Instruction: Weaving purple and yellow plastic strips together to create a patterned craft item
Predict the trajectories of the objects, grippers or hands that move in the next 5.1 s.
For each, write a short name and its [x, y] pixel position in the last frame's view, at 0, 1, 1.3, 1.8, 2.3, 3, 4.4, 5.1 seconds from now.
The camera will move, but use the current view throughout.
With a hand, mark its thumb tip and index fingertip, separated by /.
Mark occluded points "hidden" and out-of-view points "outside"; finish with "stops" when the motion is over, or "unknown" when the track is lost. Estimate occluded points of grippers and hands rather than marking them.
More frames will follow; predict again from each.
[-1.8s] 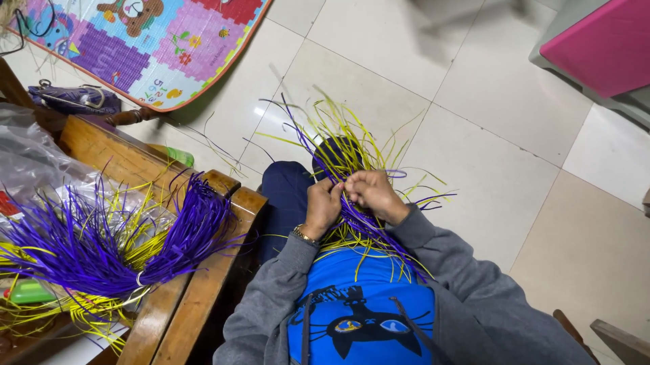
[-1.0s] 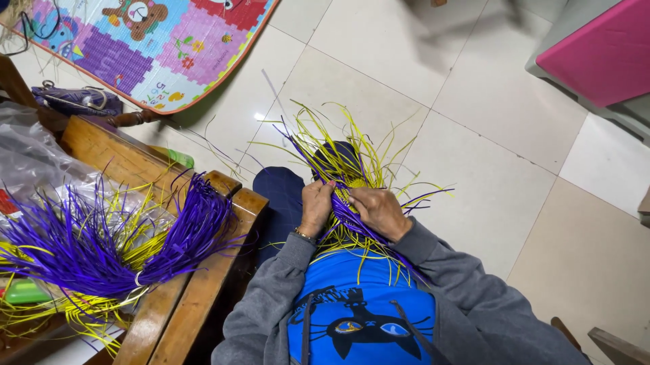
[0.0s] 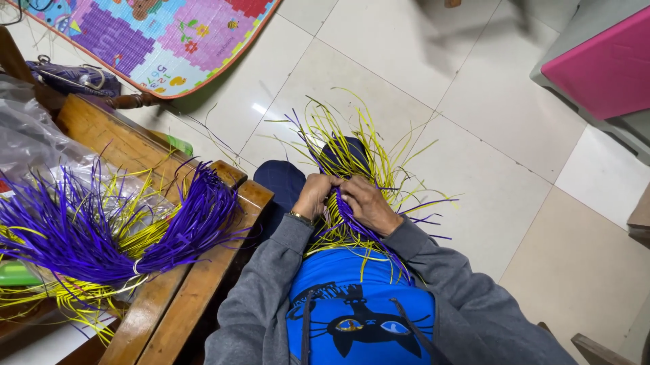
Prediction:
purple and yellow woven piece: [343, 203] [367, 204] [359, 203] [360, 201] [358, 202] [355, 203] stops
left hand: [340, 179]/[335, 183] [354, 182]/[357, 185] [361, 182]/[360, 182] [358, 174]/[358, 170] [350, 168]/[357, 168] [348, 182]/[345, 192] [347, 190]/[350, 191] [344, 190]/[350, 192]
right hand: [344, 196]/[336, 189] [491, 148]/[511, 133] [365, 189]/[364, 181] [363, 184]/[363, 185] [365, 187]/[364, 192] [361, 188]/[361, 193] [357, 190]/[354, 183] [355, 196]/[355, 190]

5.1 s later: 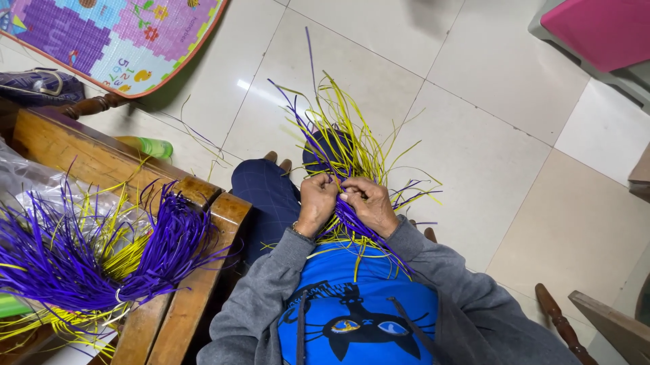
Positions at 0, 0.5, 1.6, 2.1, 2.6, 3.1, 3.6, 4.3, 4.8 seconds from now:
right hand: [343, 194]/[342, 187] [346, 172]/[340, 176] [350, 196]/[348, 200] [347, 199]/[335, 187] [341, 201]/[333, 193] [350, 185]/[327, 170] [350, 190]/[326, 171] [338, 192]/[329, 192] [332, 185]/[329, 182]

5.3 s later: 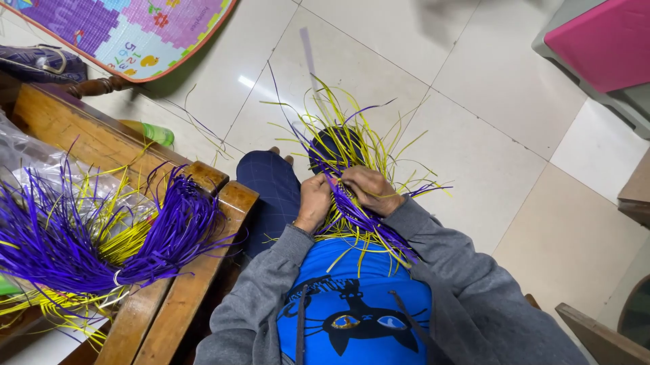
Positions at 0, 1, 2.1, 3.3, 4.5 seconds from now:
purple and yellow woven piece: [346, 203] [338, 199] [336, 179] [328, 174] [334, 180]
single purple plastic strip: hidden hidden hidden [261, 185] [219, 190]
left hand: [331, 184]/[338, 188] [304, 155]/[309, 156] [316, 169]/[311, 187] [312, 165]/[314, 173] [319, 168]/[320, 178]
right hand: [347, 178]/[340, 178] [334, 228]/[336, 201] [402, 86]/[398, 69] [265, 179]/[253, 172] [230, 192]/[230, 194]

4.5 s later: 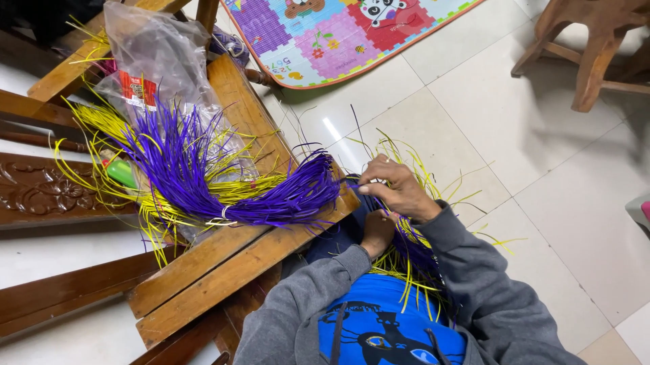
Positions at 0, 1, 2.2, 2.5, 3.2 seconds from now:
purple and yellow woven piece: [408, 229] [444, 239] [461, 242] [461, 242] [454, 240]
single purple plastic strip: [353, 182] [428, 147] [500, 221] [484, 219] [459, 198]
left hand: [397, 214]/[393, 223] [440, 227]/[442, 225] [391, 249]/[398, 252] [389, 202]/[393, 200] [444, 223]/[447, 224]
right hand: [361, 188]/[360, 190] [435, 236]/[430, 235] [597, 211]/[591, 209] [602, 203]/[599, 195] [504, 187]/[503, 188]

